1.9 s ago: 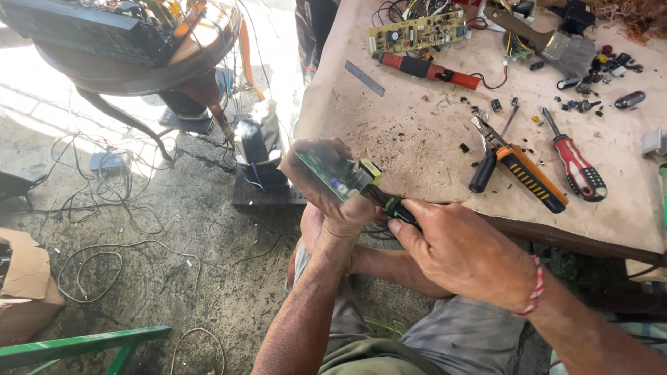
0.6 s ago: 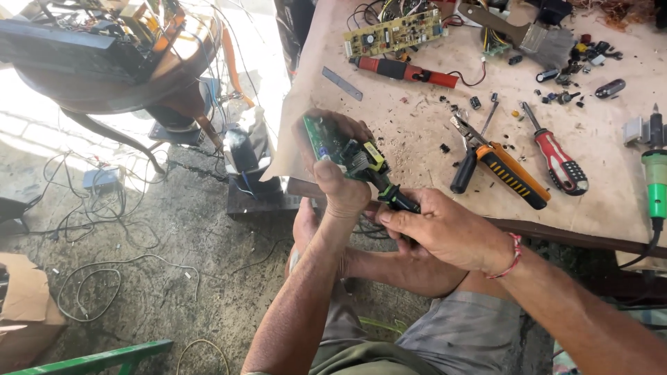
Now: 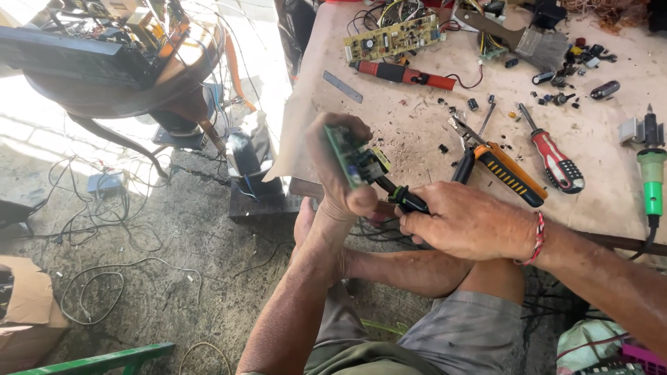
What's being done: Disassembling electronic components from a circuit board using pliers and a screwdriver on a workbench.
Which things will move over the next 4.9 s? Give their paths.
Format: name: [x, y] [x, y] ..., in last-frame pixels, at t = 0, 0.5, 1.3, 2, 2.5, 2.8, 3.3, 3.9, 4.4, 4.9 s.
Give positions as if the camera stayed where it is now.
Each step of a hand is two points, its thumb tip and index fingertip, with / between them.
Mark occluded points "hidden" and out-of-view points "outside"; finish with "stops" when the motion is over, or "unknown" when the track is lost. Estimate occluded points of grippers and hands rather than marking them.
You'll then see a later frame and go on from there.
green circuit board: [348, 156] [348, 153] [337, 146] [356, 157] [327, 166] [329, 171] [339, 175] [348, 184] [347, 117] [335, 147]
green and black cutting pliers: [402, 197] [398, 192] [433, 167] [410, 171] [410, 215] [405, 213] [399, 210] [397, 215] [422, 139] [461, 272]
small yellow transformer: [378, 161] [370, 157] [363, 161] [377, 183] [369, 176] [368, 179] [372, 180] [374, 183] hidden hidden
left hand: [369, 196]/[342, 118] [373, 190]/[339, 116] [314, 139]/[329, 115] [343, 146]/[364, 128] [322, 180]/[320, 134] [338, 202]/[323, 142] [357, 217]/[317, 139] [378, 232]/[348, 150] [341, 104]/[331, 99] unknown
right hand: [407, 210]/[410, 229] [404, 211]/[422, 230] [412, 186]/[416, 166] [393, 184]/[398, 172] [409, 235]/[410, 225] [419, 235]/[420, 228] [419, 225]/[416, 228] [405, 240]/[397, 249] [423, 167]/[423, 174] [449, 265]/[444, 254]

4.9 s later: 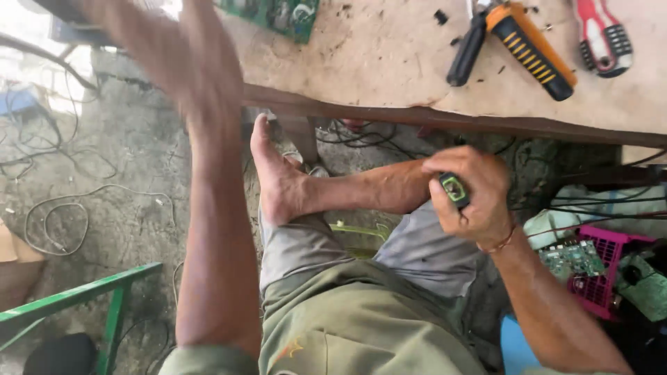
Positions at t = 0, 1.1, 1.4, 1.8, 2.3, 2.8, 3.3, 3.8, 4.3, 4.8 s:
green and black cutting pliers: [452, 190] [373, 123] [371, 127] [382, 126] [383, 126] [386, 123] [378, 126] [380, 123] stops
right hand: [437, 182]/[432, 168] [370, 113]/[370, 88] [369, 122]/[371, 89] [373, 111]/[378, 88] [373, 107]/[381, 91] [372, 108]/[384, 90] [368, 106]/[375, 92] [381, 107]/[375, 89] [385, 112]/[374, 85] [395, 122]/[377, 90]

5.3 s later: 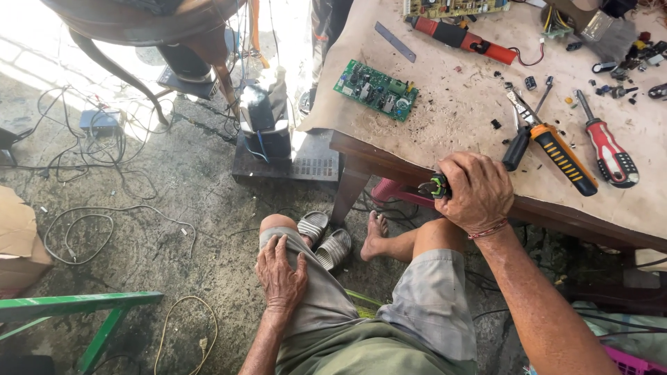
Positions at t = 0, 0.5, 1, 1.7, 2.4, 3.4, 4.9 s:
green and black cutting pliers: [438, 186] [437, 188] [437, 186] [434, 182] [433, 140] [445, 135] [450, 139]
small yellow transformer: hidden hidden hidden hidden [396, 188] [421, 182] [404, 114]
left hand: [302, 256]/[283, 236] [303, 256]/[284, 235] [330, 216]/[323, 215] [299, 211]/[310, 218] [409, 216]/[409, 182] [439, 202]/[432, 172] [407, 113]/[398, 90]
right hand: [449, 189]/[442, 164] [447, 189]/[441, 163] [442, 173]/[440, 162] [447, 183]/[439, 158] [424, 154]/[443, 133] [443, 139]/[456, 124] [401, 48]/[401, 33]

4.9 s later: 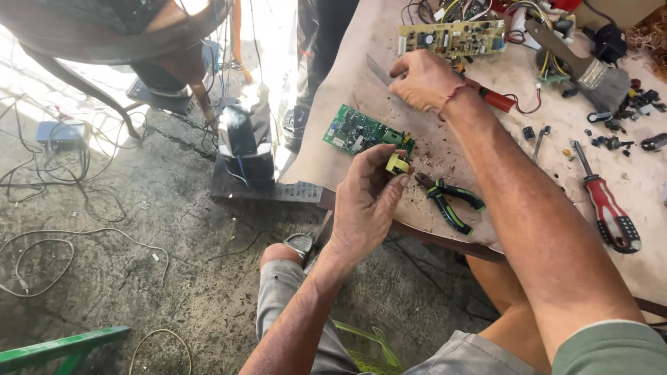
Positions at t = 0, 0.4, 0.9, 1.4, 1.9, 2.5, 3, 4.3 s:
small yellow transformer: [397, 165] [437, 205] [478, 265] [474, 271] [470, 282] [474, 288] [469, 295] [479, 319]
flat metal cutter blade: [380, 72] [482, 178] [509, 267] [498, 287] [495, 301] [491, 307] [485, 303] [488, 316]
left hand: [404, 177]/[394, 149] [440, 221]/[443, 184] [471, 272]/[480, 244] [465, 278]/[473, 250] [471, 299]/[472, 256] [480, 309]/[464, 275] [471, 317]/[457, 283] [479, 332]/[485, 298]
right hand: [394, 91]/[394, 73] [482, 207]/[467, 198] [522, 299]/[505, 259] [515, 312]/[498, 264] [514, 330]/[498, 282] [495, 327]/[490, 292] [489, 319]/[490, 284] [497, 334]/[491, 304]

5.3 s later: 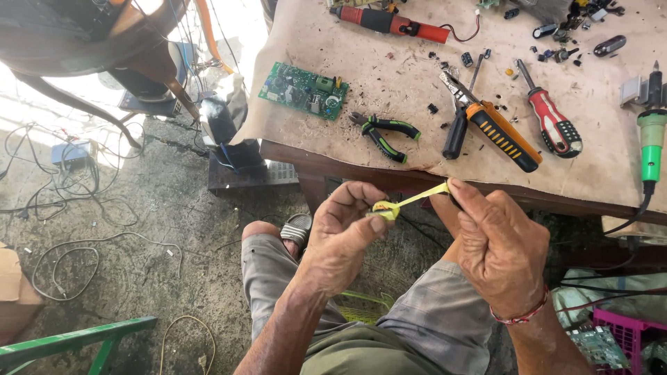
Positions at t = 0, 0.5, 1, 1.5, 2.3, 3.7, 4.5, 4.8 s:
small yellow transformer: [384, 210] [372, 201] [373, 203] [358, 194] [367, 203] [371, 216] [363, 215] [369, 207]
flat metal cutter blade: [454, 198] [457, 201] [471, 117] [441, 133] [392, 213] [394, 225] [428, 216] [400, 228]
long strip of yellow tape: [422, 195] [418, 196] [451, 126] [423, 114] [426, 107] stops
left hand: [383, 221]/[380, 199] [369, 206]/[371, 174] [361, 205]/[369, 194] [348, 194]/[351, 179] [371, 218]/[353, 192] [370, 233]/[359, 207] [365, 231]/[358, 204] [365, 221]/[362, 189]
right hand: [463, 210]/[456, 182] [467, 216]/[462, 188] [485, 140]/[474, 112] [448, 149]/[442, 110] [402, 236]/[395, 201] [403, 247]/[399, 211] [430, 237]/[434, 195] [404, 249]/[404, 213]

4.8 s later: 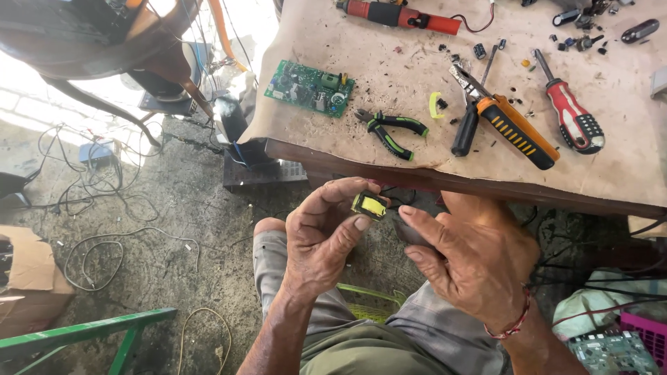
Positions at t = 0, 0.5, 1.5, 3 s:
small yellow transformer: [371, 205] [377, 210] [398, 219] [364, 199]
flat metal cutter blade: [404, 226] [399, 228] hidden [393, 208]
short scrap of yellow tape: hidden hidden [466, 168] [393, 186]
left hand: [366, 220]/[364, 187] [375, 227]/[371, 194] [398, 228]/[409, 199] [360, 214]/[359, 187]
right hand: [408, 247]/[409, 211] [405, 248]/[398, 213] [473, 188]/[467, 170] [400, 232]/[399, 189]

